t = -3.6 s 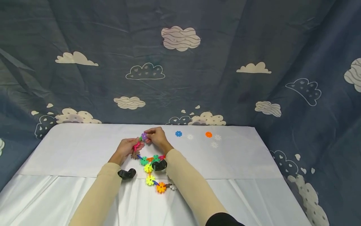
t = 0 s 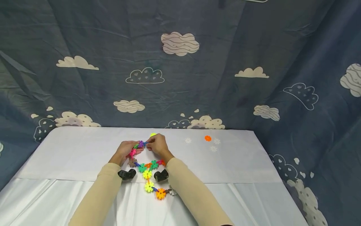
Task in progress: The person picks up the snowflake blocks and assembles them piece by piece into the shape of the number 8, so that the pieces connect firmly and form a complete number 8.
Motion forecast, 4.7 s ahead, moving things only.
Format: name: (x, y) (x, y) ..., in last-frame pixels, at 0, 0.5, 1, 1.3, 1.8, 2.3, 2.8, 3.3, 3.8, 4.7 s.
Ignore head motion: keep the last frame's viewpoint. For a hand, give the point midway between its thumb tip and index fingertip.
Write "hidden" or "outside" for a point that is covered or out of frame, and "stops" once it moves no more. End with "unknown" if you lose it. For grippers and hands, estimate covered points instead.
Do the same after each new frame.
multicolored snowflake block assembly: (148, 168) (149, 169) (151, 168) (151, 169) (153, 178) stops
purple snowflake block: (141, 144) (141, 145) (140, 145) (136, 148) (131, 161) (134, 163) (134, 162) (133, 163) (133, 164) (130, 165)
blue snowflake block: (146, 144) (145, 144) (145, 144) (141, 146) (135, 158) (137, 159) (138, 158) (137, 158) (137, 159) (135, 161)
white snowflake block: (188, 141) (188, 141) (188, 141) (188, 141) (188, 141) (187, 142) (173, 147) (149, 154) (143, 156) (140, 158)
left hand: (144, 142) (144, 142) (145, 141) (141, 144) (137, 157) (140, 158) (144, 157) stops
right hand: (152, 144) (151, 144) (164, 140) (180, 139) (194, 140) (194, 142) (179, 146) (156, 152) (150, 153) (147, 154)

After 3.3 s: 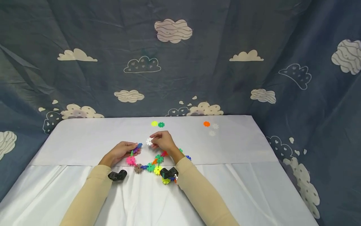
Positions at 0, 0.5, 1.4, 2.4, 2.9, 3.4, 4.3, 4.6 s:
white snowflake block: (149, 141) (144, 143) (142, 145) stops
translucent snowflake block: (212, 133) (212, 133) (212, 133) (211, 133) (204, 135) (167, 137) (146, 145) (145, 144)
right hand: (157, 139) (152, 140) (148, 141) (217, 133) (210, 135) (174, 138) (154, 145) (154, 145)

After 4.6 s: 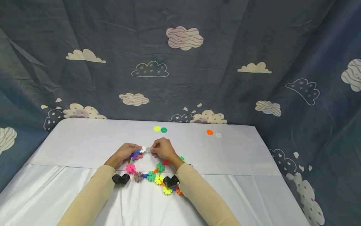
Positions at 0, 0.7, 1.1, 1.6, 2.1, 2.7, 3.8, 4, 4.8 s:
orange snowflake block: (210, 132) (210, 132) (210, 132) (210, 132) (210, 132) (207, 136) (154, 148) stops
left hand: (147, 148) (147, 148) (153, 148) (153, 147) (152, 147) (151, 146) (149, 146) (150, 146) (154, 144)
right hand: (157, 150) (154, 150) (154, 149) (185, 138) (216, 131) (213, 137) (160, 145) stops

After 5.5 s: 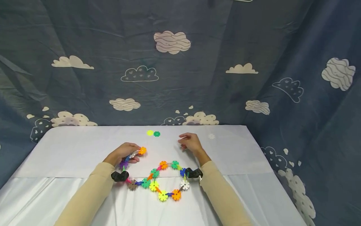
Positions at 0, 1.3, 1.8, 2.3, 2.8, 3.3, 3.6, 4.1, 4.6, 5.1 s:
translucent snowflake block: (138, 152) (133, 153) (133, 154) (133, 154) (134, 154) (134, 153) (134, 153) (133, 154) stops
translucent snowflake block: (212, 136) (172, 144) (144, 153) (144, 154) (144, 154) (143, 152) (143, 150) (143, 151) (143, 151) (143, 154)
right hand: (184, 139) (178, 143) (153, 152) (153, 154) (152, 153) (151, 151) (151, 150) (150, 150) (150, 151) (164, 138)

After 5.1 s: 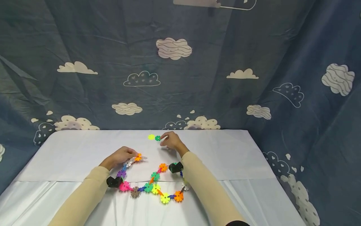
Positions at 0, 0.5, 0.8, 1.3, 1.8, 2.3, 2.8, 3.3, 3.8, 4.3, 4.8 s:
green snowflake block: (158, 138) (158, 142) (157, 147) (149, 157) (147, 157) stops
right hand: (165, 142) (164, 141) (164, 145) (155, 154) (153, 154) (152, 154) (151, 156) (152, 155) (154, 154) (161, 138) (159, 141)

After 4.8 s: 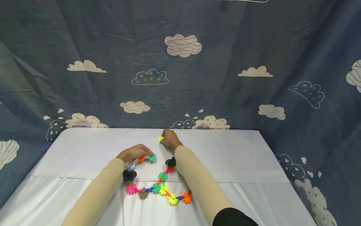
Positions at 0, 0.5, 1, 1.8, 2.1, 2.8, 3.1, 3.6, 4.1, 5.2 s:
multicolored snowflake block assembly: (160, 180) (160, 180) (160, 180) (160, 180) (160, 180) (160, 180) (161, 179) (162, 182) (170, 174) (167, 162)
purple snowflake block: hidden hidden hidden hidden hidden hidden hidden hidden (137, 191) (157, 191)
blue snowflake block: (129, 169) (129, 169) (129, 169) (129, 169) (129, 169) (128, 169) (129, 169) (129, 171) (136, 184) (152, 187)
white snowflake block: (134, 164) (133, 164) (133, 164) (133, 165) (133, 164) (132, 164) (133, 164) (133, 166) (134, 177) (146, 183)
orange snowflake block: (141, 159) (141, 159) (141, 159) (141, 159) (140, 159) (140, 159) (140, 160) (141, 161) (140, 166) (144, 171)
yellow snowflake block: (161, 139) (159, 156) (157, 161) (156, 160) (155, 160) (156, 161) (156, 161) (156, 163) (156, 164) (156, 158)
right hand: (167, 140) (168, 155) (166, 162) (164, 161) (164, 160) (167, 159) (193, 168) (199, 174) (197, 152) (173, 134)

